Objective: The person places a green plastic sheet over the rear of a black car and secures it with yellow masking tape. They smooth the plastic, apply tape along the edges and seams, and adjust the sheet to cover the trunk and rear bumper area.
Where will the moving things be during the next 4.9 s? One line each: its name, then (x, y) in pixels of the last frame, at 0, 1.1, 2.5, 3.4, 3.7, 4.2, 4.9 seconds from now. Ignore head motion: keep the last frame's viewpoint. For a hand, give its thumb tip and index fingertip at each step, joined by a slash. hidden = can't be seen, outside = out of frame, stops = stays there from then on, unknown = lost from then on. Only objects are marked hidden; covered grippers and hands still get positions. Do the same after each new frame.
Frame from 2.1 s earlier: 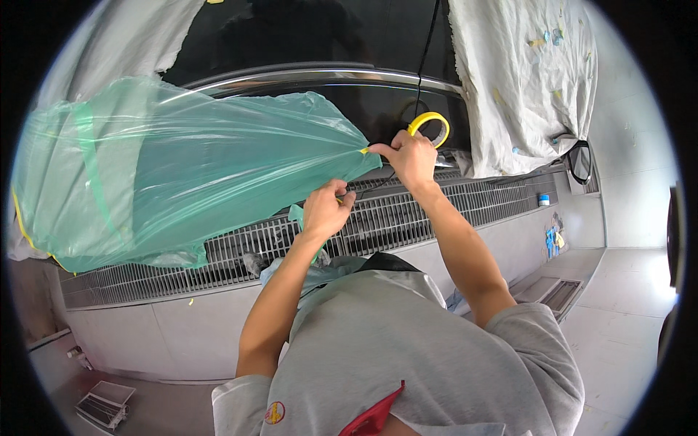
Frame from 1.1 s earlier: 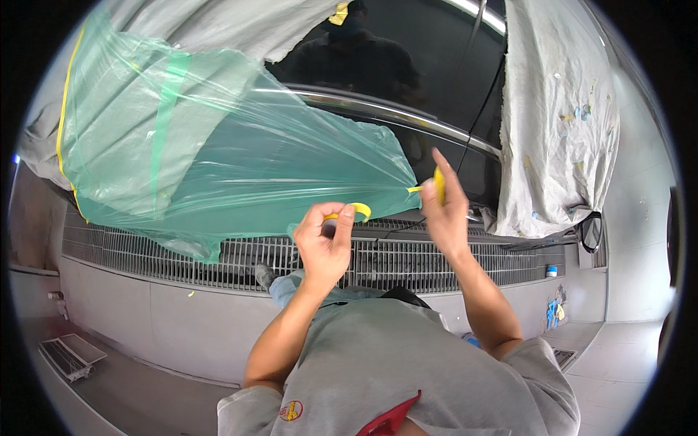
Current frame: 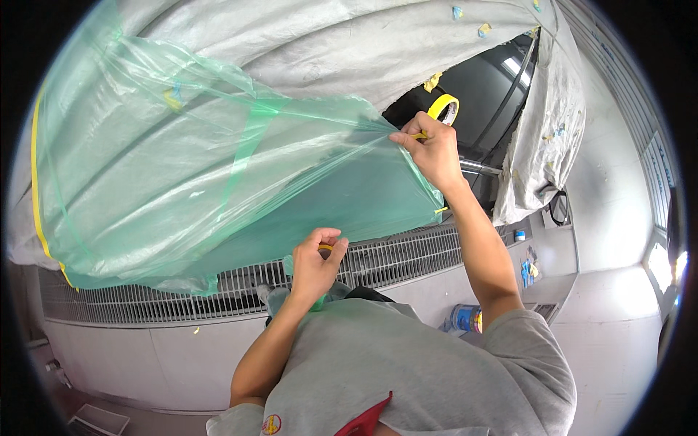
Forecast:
yellow masking tape roll: (443, 110) (472, 131) (84, 367) (28, 282) hidden hidden (37, 307)
green masking film roll: (324, 253) (300, 339) (110, 406) (30, 309) hidden hidden hidden
large translucent green plastic sheet: (224, 174) (191, 209) stops
short strip of yellow tape: (419, 136) (404, 117) hidden hidden hidden hidden hidden
left hand: (345, 241)/(337, 235) (298, 283)/(285, 279) (97, 395)/(101, 394) (27, 296)/(29, 297) unknown
right hand: (393, 137)/(413, 141) (418, 121)/(429, 131) (105, 400)/(98, 396) (30, 305)/(29, 297) unknown

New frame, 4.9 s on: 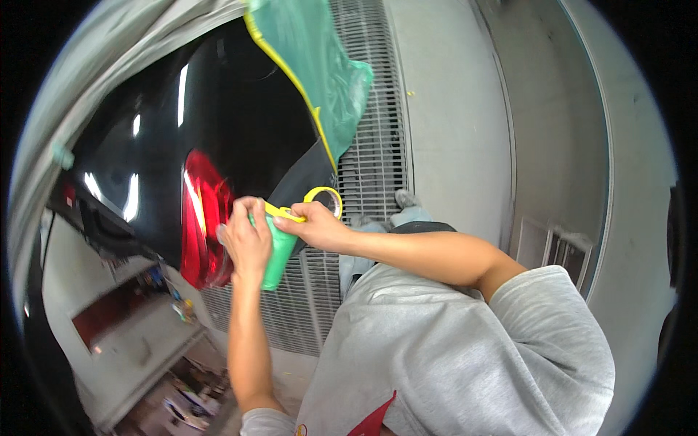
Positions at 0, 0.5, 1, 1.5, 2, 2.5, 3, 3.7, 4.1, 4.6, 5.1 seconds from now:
yellow masking tape roll: (323, 203) (282, 214) (259, 223) (265, 221) (262, 223) (268, 223) (247, 247) (243, 265) (242, 263) (226, 276) (222, 281)
green masking film roll: (279, 251) (229, 197) (226, 200) (229, 196) (225, 195) (225, 189) (200, 223) (190, 244) (194, 246) (181, 258) (180, 266)
green plastic sheet with yellow taped edge: (265, 227) (277, 130) (279, 135) (279, 135) (275, 135) (278, 132) (263, 147) (261, 155) (255, 162) (234, 180) (234, 184)
left hand: (259, 201)/(254, 204) (339, 77)/(336, 76) (334, 99)/(331, 95) (334, 101)/(332, 97) (322, 102)/(330, 96) (300, 138)/(317, 128) (292, 152)/(313, 140) (296, 146)/(310, 139) (282, 159)/(307, 144) (266, 178)/(285, 161) (260, 188)/(277, 170)
right hand: (273, 221)/(292, 232) (271, 184)/(248, 213) (250, 191)/(229, 222) (259, 190)/(236, 217) (256, 188)/(231, 217) (265, 189)/(229, 213) (240, 209)/(204, 232) (232, 224)/(205, 262) (229, 225)/(204, 255) (213, 241)/(195, 275) (213, 247)/(190, 274)

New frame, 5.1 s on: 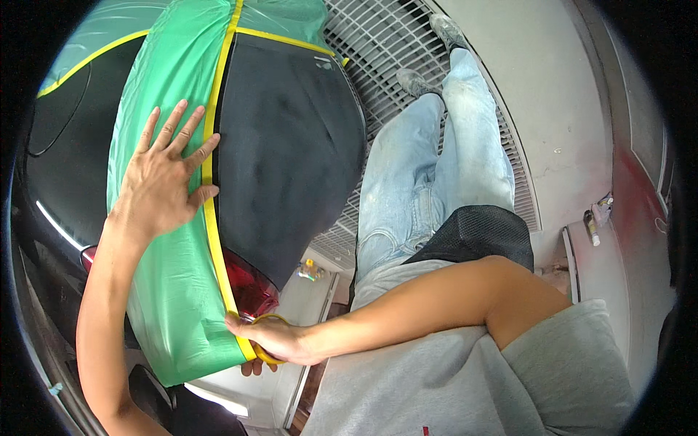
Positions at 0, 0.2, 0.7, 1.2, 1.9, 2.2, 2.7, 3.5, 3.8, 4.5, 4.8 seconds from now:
yellow masking tape roll: (269, 336) (261, 331) (256, 332) (261, 329) (300, 299) (314, 275) (311, 262) (305, 269) (281, 268) (261, 254) (258, 248)
green masking film roll: (208, 368) (199, 361) (190, 355) (199, 349) (242, 344) (265, 329) (271, 322) (271, 329) (255, 321) (231, 311) (225, 302)
green plastic sheet with yellow taped edge: (174, 223) (174, 225) (173, 204) (167, 179) (178, 183) (182, 180) (207, 242) (236, 289) (221, 288) (227, 276) (227, 276)
left hand: (213, 187)/(216, 137) (208, 203)/(217, 143) (204, 226)/(220, 152) (205, 239)/(212, 240) (203, 229)/(203, 225) (195, 225)/(197, 220) (193, 212)/(196, 207) (206, 207)/(182, 182) (196, 206)/(171, 173) (239, 268)/(252, 238) (232, 263)/(252, 241)
right hand: (225, 313)/(230, 355) (219, 304)/(228, 346) (209, 311)/(225, 354) (209, 369)/(230, 371) (245, 311)/(287, 338) (266, 277)/(283, 311) (265, 262)/(284, 296) (275, 275)/(279, 295) (252, 272)/(261, 291) (237, 262)/(233, 275) (234, 256)/(231, 269)

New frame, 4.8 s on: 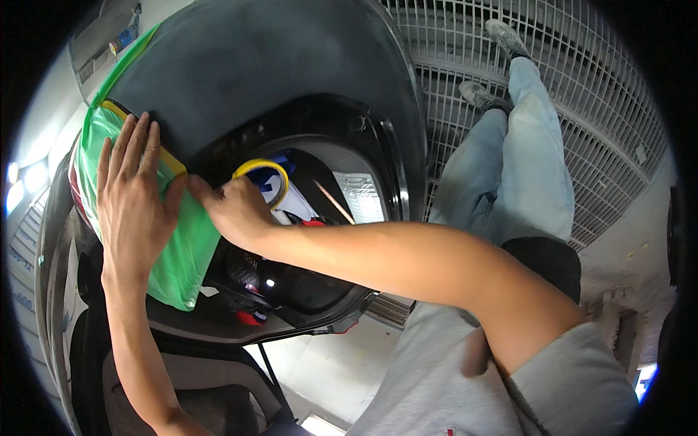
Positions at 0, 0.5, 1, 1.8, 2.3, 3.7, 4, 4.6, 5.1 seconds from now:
yellow masking tape roll: (261, 182) (249, 173) (275, 208) (277, 208) (276, 210) (254, 194) (251, 198) stops
green masking film roll: (203, 265) (185, 260) (214, 265) (213, 252) (211, 248) (203, 218) (206, 212) (210, 208) (215, 208)
green plastic sheet with yellow taped edge: (169, 202) (168, 212) (171, 221) (164, 205) (161, 204) (124, 154) (126, 153) (133, 143) (134, 139)
left hand: (163, 177)/(151, 123) (144, 166)/(152, 121) (149, 159)/(154, 122) (158, 154)/(159, 118) (158, 158)/(157, 126) (184, 200)/(184, 168) (187, 209)/(182, 176) (196, 207)/(183, 175) (193, 200)/(187, 176)
right hand: (191, 181)/(222, 218) (178, 171)/(202, 207) (214, 212)/(236, 245) (210, 209)/(235, 236) (209, 207)/(229, 233) (199, 188)/(208, 204) (196, 186)/(209, 214) (210, 189)/(216, 210) (220, 181)/(222, 198)

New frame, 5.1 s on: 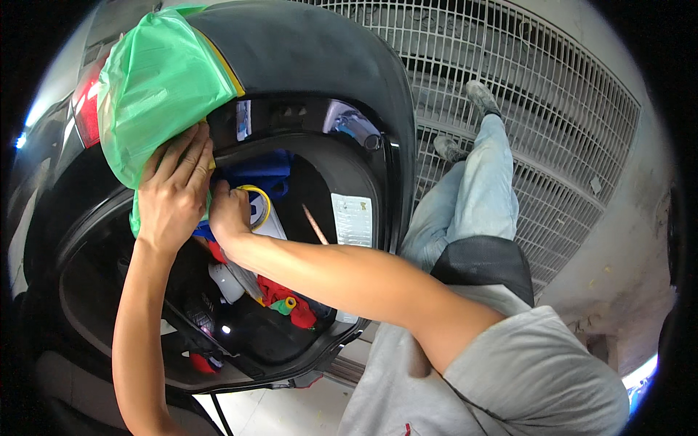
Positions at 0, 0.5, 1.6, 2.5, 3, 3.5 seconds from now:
yellow masking tape roll: (251, 206) (280, 196) (297, 190) (384, 169) (351, 103) outside
green masking film roll: (204, 207) (222, 188) (235, 220) (299, 198) stops
green plastic sheet with yellow taped edge: (161, 87) (169, 81) (192, 103) (183, 122) (175, 106) (82, 168)
left hand: (199, 174)/(206, 141) (195, 181)/(207, 150) (218, 178)/(214, 167) (218, 191)/(209, 199) (208, 173)/(209, 181) (120, 313)/(128, 316)
right hand: (223, 173)/(215, 198) (211, 199)/(222, 200) (235, 234)/(258, 230) (337, 194)/(348, 175) (287, 146)/(303, 143) (338, 42)/(346, 39)

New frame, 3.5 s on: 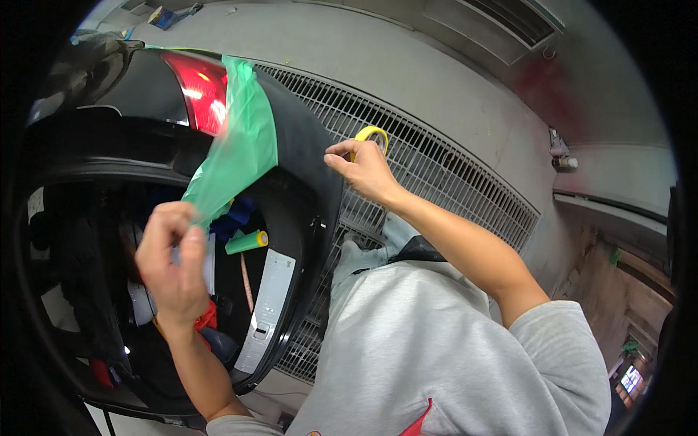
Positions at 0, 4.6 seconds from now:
green plastic sheet with yellow taped edge: (238, 147) (57, 156)
right hand: (328, 159)/(330, 156) (44, 110)/(49, 107)

